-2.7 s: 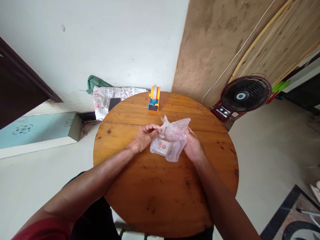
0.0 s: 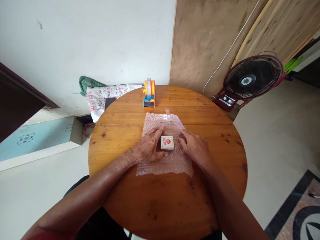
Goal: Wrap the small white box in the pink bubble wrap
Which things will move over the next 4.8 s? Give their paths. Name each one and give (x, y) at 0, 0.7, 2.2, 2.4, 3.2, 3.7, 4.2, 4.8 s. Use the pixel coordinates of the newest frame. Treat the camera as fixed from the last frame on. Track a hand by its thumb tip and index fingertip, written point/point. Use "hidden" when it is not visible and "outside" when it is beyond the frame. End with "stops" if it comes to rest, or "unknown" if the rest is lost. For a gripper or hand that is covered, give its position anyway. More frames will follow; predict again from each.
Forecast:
small white box with red logo: (167, 143) (167, 143) (167, 143) (167, 143) (178, 129) (184, 125) (186, 125) (200, 126)
left hand: (166, 154)/(166, 124) (164, 152)/(162, 123) (164, 152)/(164, 124) (164, 153)/(164, 124) (163, 152)/(164, 125) (164, 151)/(163, 127) (183, 151)/(180, 123) (183, 154)/(178, 128)
right hand: (181, 138)/(181, 135) (184, 134)/(184, 130) (179, 139)/(174, 128) (178, 143)/(170, 128) (176, 133)/(180, 126) (183, 129)/(187, 121) (182, 129)/(187, 122) (200, 132)/(205, 120)

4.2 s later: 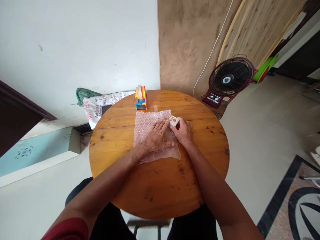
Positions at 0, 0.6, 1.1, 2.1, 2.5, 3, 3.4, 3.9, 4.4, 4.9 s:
small white box with red logo: (174, 121) (187, 121) stops
left hand: (173, 144)/(169, 120) (173, 146)/(168, 125) (171, 144)/(170, 126) (171, 143)/(166, 126) (167, 147)/(167, 128) (170, 149)/(168, 129) (169, 149)/(168, 128) (169, 149)/(168, 126) (159, 131)/(160, 119) (161, 139)/(161, 127)
right hand: (172, 125)/(176, 119) (187, 126)/(191, 116) (157, 124)/(154, 122) (166, 122)/(163, 118) (168, 123)/(163, 120) (170, 124)/(163, 119) stops

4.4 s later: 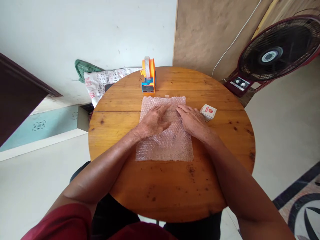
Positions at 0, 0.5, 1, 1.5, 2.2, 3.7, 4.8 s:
small white box with red logo: (208, 113) (208, 113) (208, 113) (208, 113) (208, 113) (161, 131) (166, 126)
left hand: (168, 122)/(171, 106) (170, 131)/(171, 117) (179, 139)/(180, 118) unknown
right hand: (183, 116)/(175, 110) (184, 116)/(175, 109) (183, 116)/(175, 109) (183, 115)/(177, 108) (183, 115)/(179, 112) (171, 136)/(163, 125) (172, 132)/(165, 119)

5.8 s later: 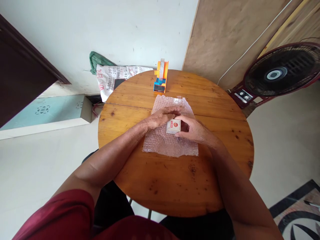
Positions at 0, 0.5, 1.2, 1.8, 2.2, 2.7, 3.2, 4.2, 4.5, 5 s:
small white box with red logo: (174, 127) (179, 134) stops
pink bubble wrap sheet: (171, 127) (171, 127) (173, 125) (178, 120) (178, 125) (178, 125) (177, 125) (175, 125) (175, 125) (172, 124)
left hand: (175, 116)/(182, 112) (177, 109)/(179, 102) (168, 149)/(171, 146) (178, 126)/(175, 126) (180, 132)/(174, 131) (176, 130)/(173, 130) (176, 130)/(170, 131) (175, 131)/(175, 126) (176, 130)/(175, 126) (158, 129)/(160, 126)
right hand: (176, 135)/(172, 123) (184, 128)/(178, 117) (187, 121)/(181, 111) (189, 118)/(180, 124) (191, 120)/(182, 128) (181, 131)/(185, 133) (180, 130)/(185, 131) (183, 128)/(178, 129) (178, 132)/(175, 135) (175, 134)/(175, 135)

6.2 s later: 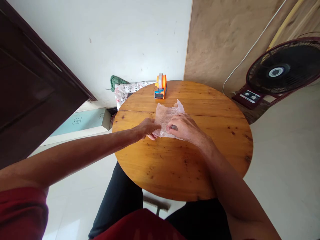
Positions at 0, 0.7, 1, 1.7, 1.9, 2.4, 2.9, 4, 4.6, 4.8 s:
pink bubble wrap sheet: (170, 121) (170, 121) (170, 121) (173, 121) (174, 122) (175, 122) (175, 120) (176, 122) stops
left hand: (162, 130)/(161, 130) (165, 129)/(164, 129) (165, 128)/(164, 128) (167, 129)/(170, 130) (168, 132)/(171, 133) (169, 131)/(172, 131) (169, 132)/(171, 133) (170, 132)/(172, 132) stops
right hand: (169, 128)/(169, 131) (169, 129)/(168, 131) (169, 129)/(168, 131) (170, 128)/(171, 128) (176, 128)/(171, 126) (180, 123)/(173, 125) (172, 117)/(167, 113) (180, 126)/(179, 123) (183, 131)/(185, 131) (184, 131)/(189, 132)

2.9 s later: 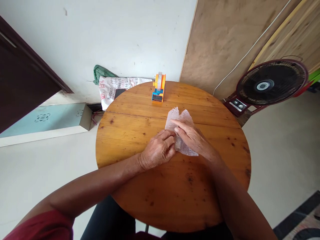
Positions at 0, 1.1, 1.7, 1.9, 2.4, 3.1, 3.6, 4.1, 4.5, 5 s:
pink bubble wrap sheet: (180, 131) (181, 133) (179, 133) (179, 135) (175, 132) (174, 132) stops
left hand: (172, 145)/(175, 146) (174, 145)/(175, 145) (174, 146)/(177, 144) (174, 146)/(177, 144) (173, 146)/(177, 144) (174, 146)/(178, 143) (174, 145)/(177, 145) (167, 143)/(172, 136) (170, 141)/(171, 136) (178, 139)/(170, 140)
right hand: (177, 128)/(170, 122) (186, 139)/(183, 134) (186, 144)/(188, 142) (188, 143)/(193, 145) (184, 143)/(193, 135) (180, 138)/(181, 144) (178, 138)/(176, 146) (177, 145)/(173, 149) (176, 147)/(171, 145) (175, 146)/(169, 142)

